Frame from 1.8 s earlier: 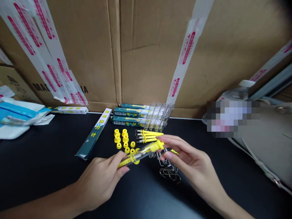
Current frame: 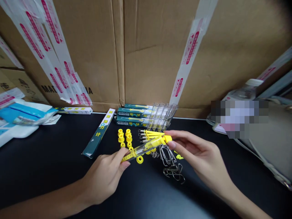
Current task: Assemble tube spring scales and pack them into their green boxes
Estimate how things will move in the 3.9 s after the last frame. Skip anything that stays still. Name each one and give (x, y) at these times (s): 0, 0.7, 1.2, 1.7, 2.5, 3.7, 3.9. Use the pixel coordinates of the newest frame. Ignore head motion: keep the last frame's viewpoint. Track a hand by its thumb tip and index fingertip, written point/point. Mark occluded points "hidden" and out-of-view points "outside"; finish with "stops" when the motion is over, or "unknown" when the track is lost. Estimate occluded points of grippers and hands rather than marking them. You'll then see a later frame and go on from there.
clear tube spring scale with yellow cap: (139, 151) (139, 158) stops
yellow plastic ring nut: (168, 139) (167, 148) (168, 147) (169, 148) (166, 148) stops
left hand: (126, 159)/(130, 159) (130, 164)/(130, 169) (130, 164)/(127, 171) (131, 165)/(129, 172) stops
right hand: (169, 143)/(165, 134) (169, 147)/(166, 151) (173, 150)/(168, 142) (169, 153)/(165, 144) (165, 153)/(161, 143) (164, 152)/(159, 140) (163, 153)/(160, 143)

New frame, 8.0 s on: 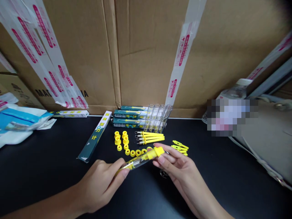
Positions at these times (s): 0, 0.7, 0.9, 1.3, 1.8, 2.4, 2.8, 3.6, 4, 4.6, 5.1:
clear tube spring scale with yellow cap: (135, 163) (134, 163) (133, 163) (134, 162) (134, 163) (131, 164) (125, 173) (130, 176) stops
left hand: (126, 169)/(124, 178) (126, 169)/(126, 173) (126, 169)/(126, 173) (126, 169)/(127, 171) (125, 170)/(127, 175) (122, 175)/(132, 160) (110, 185)/(125, 166) (120, 183)/(133, 166) (119, 185)/(131, 167) stops
right hand: (158, 156)/(154, 145) (158, 154)/(159, 149) (158, 154)/(156, 145) (159, 155)/(155, 143) (156, 156)/(151, 146) (159, 150)/(154, 143) (155, 157)/(151, 142) (159, 159)/(154, 147) (159, 160)/(158, 147) (161, 160)/(159, 147) (160, 160)/(161, 159)

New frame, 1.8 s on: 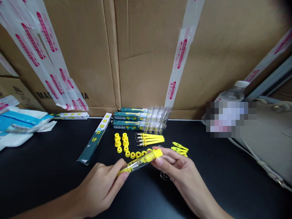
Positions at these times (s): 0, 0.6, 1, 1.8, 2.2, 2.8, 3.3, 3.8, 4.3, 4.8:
clear tube spring scale with yellow cap: (134, 165) (131, 167) (126, 175) (130, 178) (130, 179) (131, 178) (131, 179) (132, 181) (131, 180) (131, 178)
yellow plastic ring nut: (159, 153) (160, 149) (156, 153) (161, 154) (160, 155) (162, 156) stops
left hand: (126, 172)/(127, 177) (122, 177)/(132, 162) (110, 188)/(125, 168) (120, 186)/(133, 168) (119, 188)/(131, 170) (119, 188)/(133, 169) (119, 188)/(133, 170) (120, 189)/(133, 171) (120, 188)/(133, 171) (120, 187)/(133, 169)
right hand: (156, 158)/(151, 148) (159, 152)/(153, 145) (155, 159)/(151, 144) (159, 161)/(154, 149) (159, 162)/(157, 149) (160, 162)/(159, 149) (160, 162)/(161, 161) (158, 163)/(164, 167) (158, 163)/(158, 159) (159, 163)/(162, 163)

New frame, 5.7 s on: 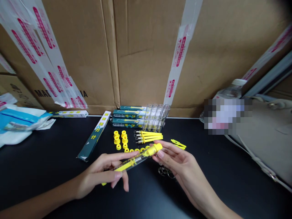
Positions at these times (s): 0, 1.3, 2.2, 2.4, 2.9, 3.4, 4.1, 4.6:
clear tube spring scale with yellow cap: (132, 163) (133, 163) (130, 165) (126, 170) (126, 164) (127, 167) (130, 164) (130, 166)
yellow plastic ring nut: (159, 147) (159, 147) (158, 149) (156, 152) (158, 152) (158, 153) (158, 147) (159, 148)
left hand: (124, 173)/(137, 153) (128, 168)/(137, 152) (123, 170)/(133, 156) (106, 190)/(126, 164) (112, 156)/(107, 172) (119, 165)/(110, 176) (122, 163)/(113, 175) (124, 166)/(114, 178)
right hand: (159, 151)/(155, 142) (157, 152)/(154, 140) (157, 154)/(152, 141) (154, 159)/(150, 145) (158, 156)/(152, 145) (155, 158)/(151, 149) (158, 151)/(155, 138) (156, 153)/(153, 147)

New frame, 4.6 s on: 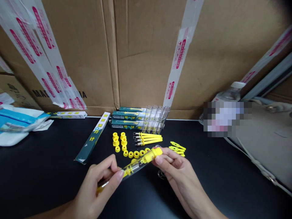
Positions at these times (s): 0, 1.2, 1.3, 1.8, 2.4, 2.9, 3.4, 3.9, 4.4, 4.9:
clear tube spring scale with yellow cap: (129, 170) (130, 168) (130, 168) (129, 172) (125, 177) (127, 177) (127, 176) (126, 177) (127, 176) (130, 171)
left hand: (122, 169)/(112, 182) (122, 170)/(113, 179) (123, 172)/(114, 181) (120, 170)/(109, 185) (86, 212)/(117, 180) (95, 198)/(118, 182) (104, 180)/(124, 180) (104, 181)/(123, 181) (106, 179)/(123, 180) (117, 172)/(127, 172)
right hand: (155, 156)/(153, 150) (157, 155)/(156, 139) (157, 156)/(155, 139) (159, 157)/(155, 141) (155, 161)/(150, 147) (153, 161)/(157, 164) (155, 161)/(151, 149) (155, 161)/(150, 151) (155, 157)/(155, 164) (161, 157)/(157, 147)

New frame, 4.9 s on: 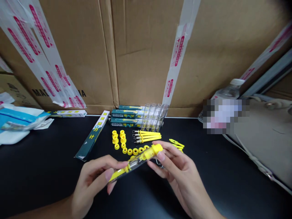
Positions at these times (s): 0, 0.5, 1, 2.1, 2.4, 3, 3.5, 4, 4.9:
clear tube spring scale with yellow cap: (128, 167) (133, 173) (132, 174) (136, 162) (136, 164) (134, 167) (134, 167) (134, 170) (135, 172)
yellow plastic ring nut: (158, 148) (157, 145) (156, 147) (154, 152) (153, 154) (151, 159) (151, 160) (151, 165) (152, 166)
small metal ring: hidden hidden hidden (164, 154) (155, 155) (154, 159) (153, 159) (150, 155) (150, 155)
left hand: (115, 167)/(126, 168) (132, 184)/(136, 166) (132, 183)/(135, 167) (163, 154)/(154, 157) (157, 160)/(149, 157) (150, 166)/(144, 157) (149, 167)/(143, 160) (149, 170)/(144, 165) (150, 173)/(145, 167)
right hand: (158, 153)/(155, 144) (162, 145)/(152, 140) (158, 148)/(152, 146) (155, 153)/(150, 149) (153, 154)/(150, 151) (151, 162)/(147, 158) (156, 160)/(148, 160) (154, 163)/(153, 171) (150, 157)/(155, 178)

